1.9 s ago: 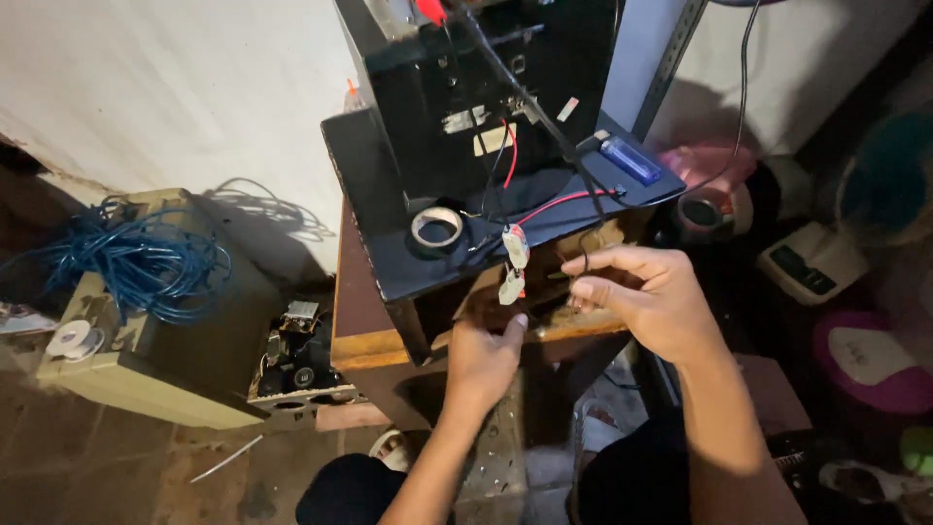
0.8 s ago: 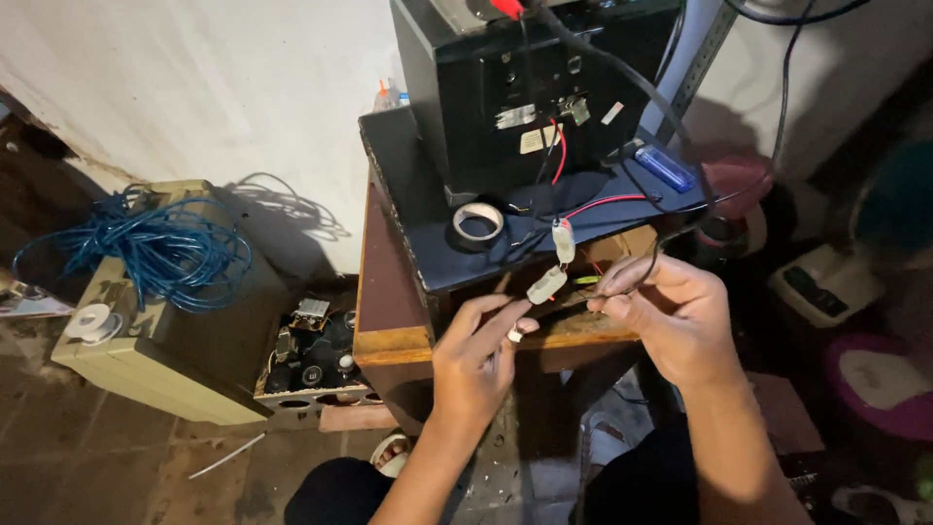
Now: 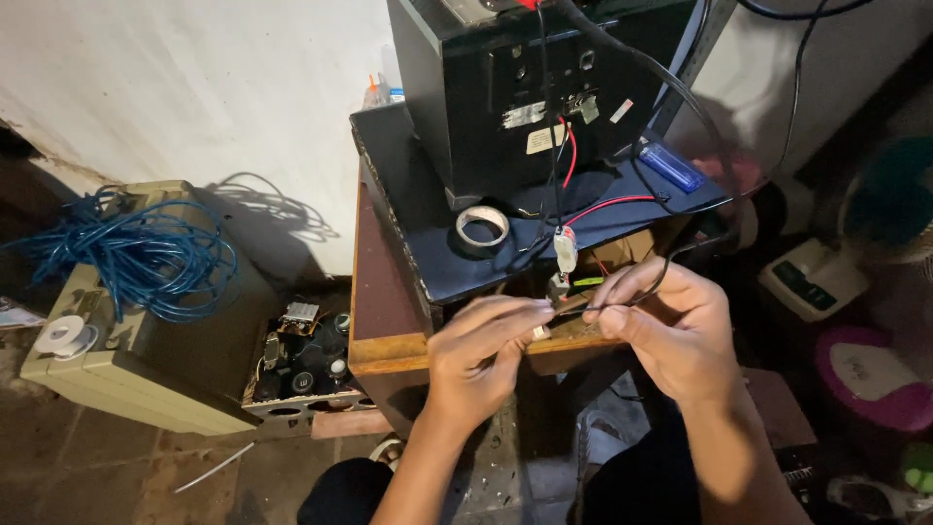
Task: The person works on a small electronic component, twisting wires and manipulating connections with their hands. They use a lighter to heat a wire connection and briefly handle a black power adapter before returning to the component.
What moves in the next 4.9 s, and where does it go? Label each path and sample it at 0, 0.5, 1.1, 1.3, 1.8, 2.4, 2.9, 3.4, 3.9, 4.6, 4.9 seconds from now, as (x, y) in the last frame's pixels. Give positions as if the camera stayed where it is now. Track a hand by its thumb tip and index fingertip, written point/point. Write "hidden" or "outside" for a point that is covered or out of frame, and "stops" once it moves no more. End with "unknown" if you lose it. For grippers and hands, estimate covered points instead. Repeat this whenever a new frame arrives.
black cable: (717, 146) (723, 151) (723, 155) (707, 147) (654, 152) (648, 146) (655, 155) (677, 171) (681, 181) (697, 179) (691, 179)
small white electronic component with wire: (538, 332) (551, 332) (546, 318) (542, 326) (530, 321) (525, 339) (537, 337) (561, 331) stops
left hand: (539, 317)/(552, 316) (555, 326)/(557, 321) (549, 326)/(551, 306) (543, 328)/(550, 314) (532, 326)/(533, 319) (527, 347)/(511, 358) (533, 344)/(535, 339) (559, 337)/(540, 320) (550, 334)/(526, 319) (548, 331)/(525, 324) (550, 332)/(527, 329)
right hand: (599, 315)/(612, 306) (614, 309)/(612, 302) (613, 298)/(605, 294) (607, 295)/(599, 289) (584, 314)/(581, 297) (588, 318)/(583, 306) (588, 315)/(587, 304) (588, 321)/(594, 311) (581, 328)/(589, 315) stops

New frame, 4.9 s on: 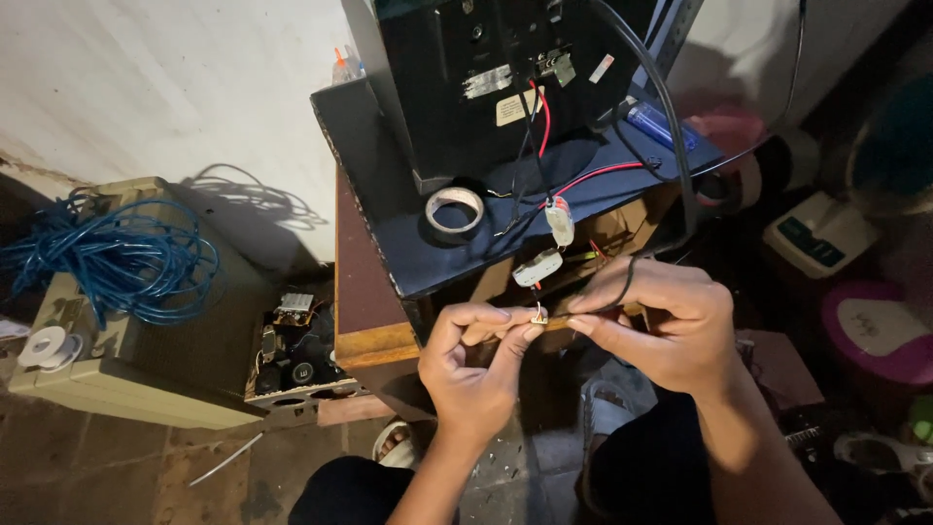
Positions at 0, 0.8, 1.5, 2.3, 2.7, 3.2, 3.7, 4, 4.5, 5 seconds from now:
black cable: (679, 146) (672, 151) (679, 150) (678, 149) (696, 148) (698, 152) (691, 152) (689, 150) (696, 138) (670, 144)
left hand: (533, 324)/(508, 322) (535, 325)/(510, 325) (530, 331)/(515, 330) (536, 332)/(520, 334) (539, 328)/(539, 314) (541, 329)/(539, 315) (541, 329)/(539, 315) (539, 328)/(537, 315) (529, 329)/(525, 314) (536, 327)/(534, 322)
right hand: (569, 319)/(577, 307) (565, 321)/(572, 309) (571, 333)/(576, 314) (564, 328)/(569, 313) (572, 319)/(572, 301) (571, 319)/(572, 304) (566, 320)/(567, 304) (562, 321)/(565, 302) (574, 330)/(573, 310) (553, 323)/(557, 317)

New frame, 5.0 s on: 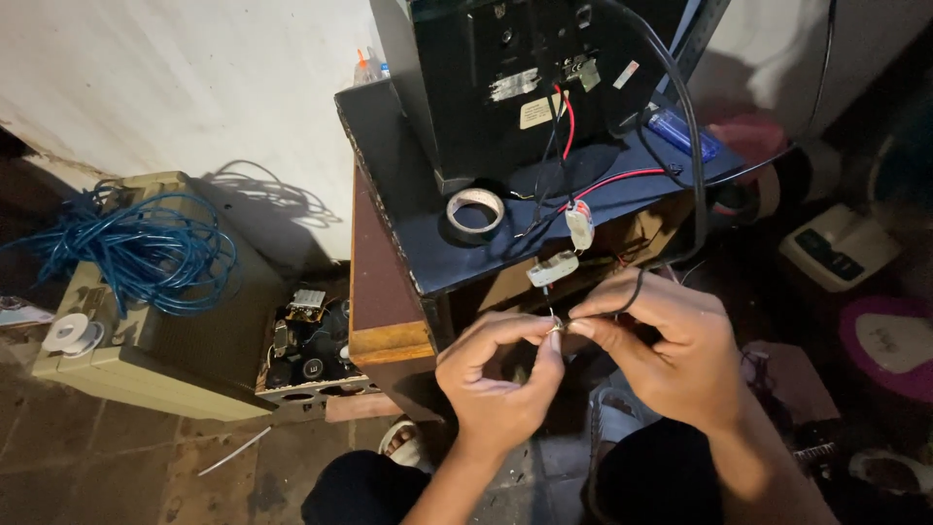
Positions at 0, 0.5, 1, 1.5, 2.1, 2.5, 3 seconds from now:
black cable: (695, 150) (752, 131) (725, 158) (710, 164) (705, 163) (706, 161) (714, 153)
left hand: (554, 329)/(553, 324) (541, 328)/(544, 329) (548, 332)/(518, 284) (549, 331)/(516, 285) (549, 330)/(513, 284) (551, 330)/(515, 288) (551, 332)/(521, 294)
right hand: (572, 325)/(575, 320) (622, 284)/(627, 281) (587, 323)/(586, 310) (580, 333)/(576, 314) (578, 332)/(572, 315) (574, 327)/(575, 313) (587, 327)/(574, 312)

